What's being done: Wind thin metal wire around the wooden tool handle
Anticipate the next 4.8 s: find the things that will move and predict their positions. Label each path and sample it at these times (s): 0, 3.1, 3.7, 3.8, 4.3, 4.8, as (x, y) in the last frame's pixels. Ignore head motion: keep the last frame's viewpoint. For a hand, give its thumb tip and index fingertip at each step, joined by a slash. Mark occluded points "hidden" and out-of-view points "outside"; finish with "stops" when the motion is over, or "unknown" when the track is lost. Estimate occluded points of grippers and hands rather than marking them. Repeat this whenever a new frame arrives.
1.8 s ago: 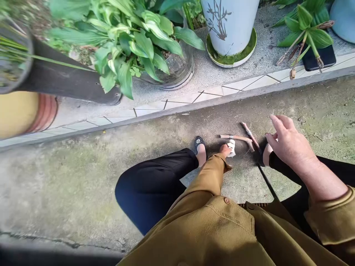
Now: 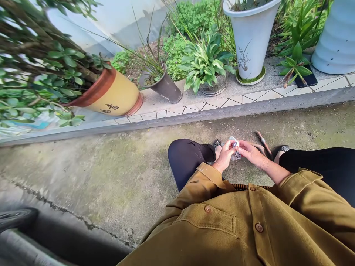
straight wooden handle with wire coil: (264, 143) (261, 137) (265, 137) (265, 132) (263, 112) (257, 94)
left hand: (237, 146)/(236, 144) (210, 97)/(213, 100) (210, 95)/(213, 97) (216, 99)/(220, 99) (252, 114)/(255, 104) (265, 115)/(267, 115)
right hand: (238, 147)/(236, 143) (262, 139)/(262, 140) (265, 141)/(268, 141) (265, 137)/(267, 136) (264, 115)/(266, 111) (257, 98)/(262, 101)

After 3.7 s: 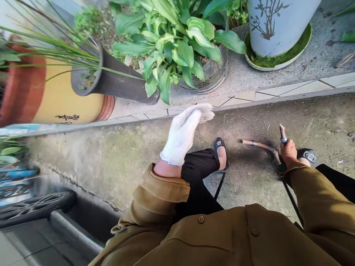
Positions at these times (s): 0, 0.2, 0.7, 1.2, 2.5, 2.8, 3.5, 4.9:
straight wooden handle with wire coil: (285, 143) (287, 140) (324, 142) (332, 154) (354, 128) (310, 195) hidden (313, 142)
left hand: (202, 110)/(209, 108) (215, 115)/(222, 111) (294, 170)/(299, 140) (330, 186)/(325, 168) (302, 213)/(294, 206) (278, 161)/(275, 164) (295, 180)/(288, 187) (277, 186)/(274, 186)
right hand: (281, 143)/(285, 142) (284, 143)/(287, 139) (312, 155)/(315, 142) (332, 167)/(330, 154) (345, 141)/(343, 133) (317, 217)/(316, 212) unknown

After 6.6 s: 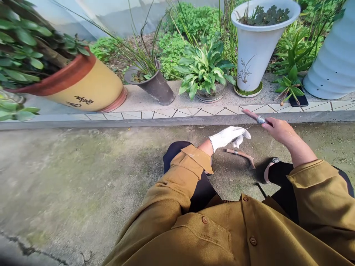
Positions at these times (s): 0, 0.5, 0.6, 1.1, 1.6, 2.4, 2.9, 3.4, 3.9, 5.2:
straight wooden handle with wire coil: (267, 124) (266, 155) (269, 149) (260, 134) (263, 156) (270, 143) (285, 120) (278, 129) (274, 135) (269, 164)
left hand: (245, 130)/(250, 139) (249, 144)/(247, 150) (249, 144)/(248, 149) (245, 138)/(244, 143) (248, 153)/(245, 156) (249, 150)/(245, 153) (256, 146)/(254, 151) (255, 149)/(250, 151) (253, 154)/(248, 158) (249, 140)/(247, 145)
right hand: (263, 125)/(263, 126) (270, 159)/(264, 161) (271, 155)/(262, 157) (253, 135)/(253, 134) (263, 164)/(266, 165) (260, 147)/(262, 146) (279, 119)/(276, 127) unknown

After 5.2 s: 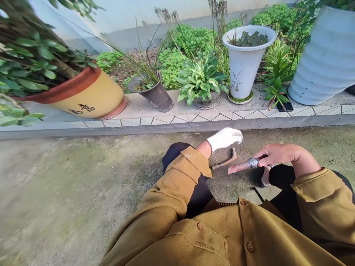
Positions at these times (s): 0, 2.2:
straight wooden handle with wire coil: (260, 161) (260, 145)
right hand: (261, 168)/(260, 169) (253, 146)/(253, 147)

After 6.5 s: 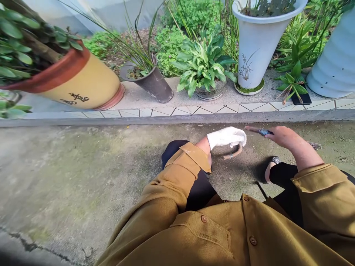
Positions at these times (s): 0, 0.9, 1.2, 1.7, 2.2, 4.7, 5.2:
straight wooden handle with wire coil: (274, 136) (267, 136) (255, 157) (268, 129) (267, 138) hidden (274, 133)
right hand: (265, 136)/(267, 137) (259, 137)/(260, 138) (253, 162)/(255, 163) (261, 130)/(263, 133) (261, 141)/(263, 146) unknown

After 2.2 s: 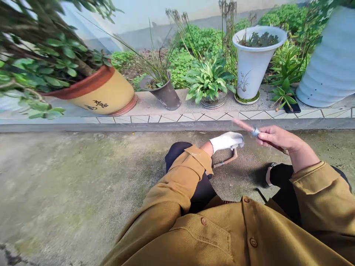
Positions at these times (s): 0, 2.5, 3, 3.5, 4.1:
straight wooden handle with wire coil: (261, 136) hidden (269, 135) (255, 158) (268, 151)
left hand: (244, 146)/(242, 147) (242, 150)/(247, 151) (248, 154)/(246, 158) (244, 146)/(243, 148) (245, 152)/(244, 156)

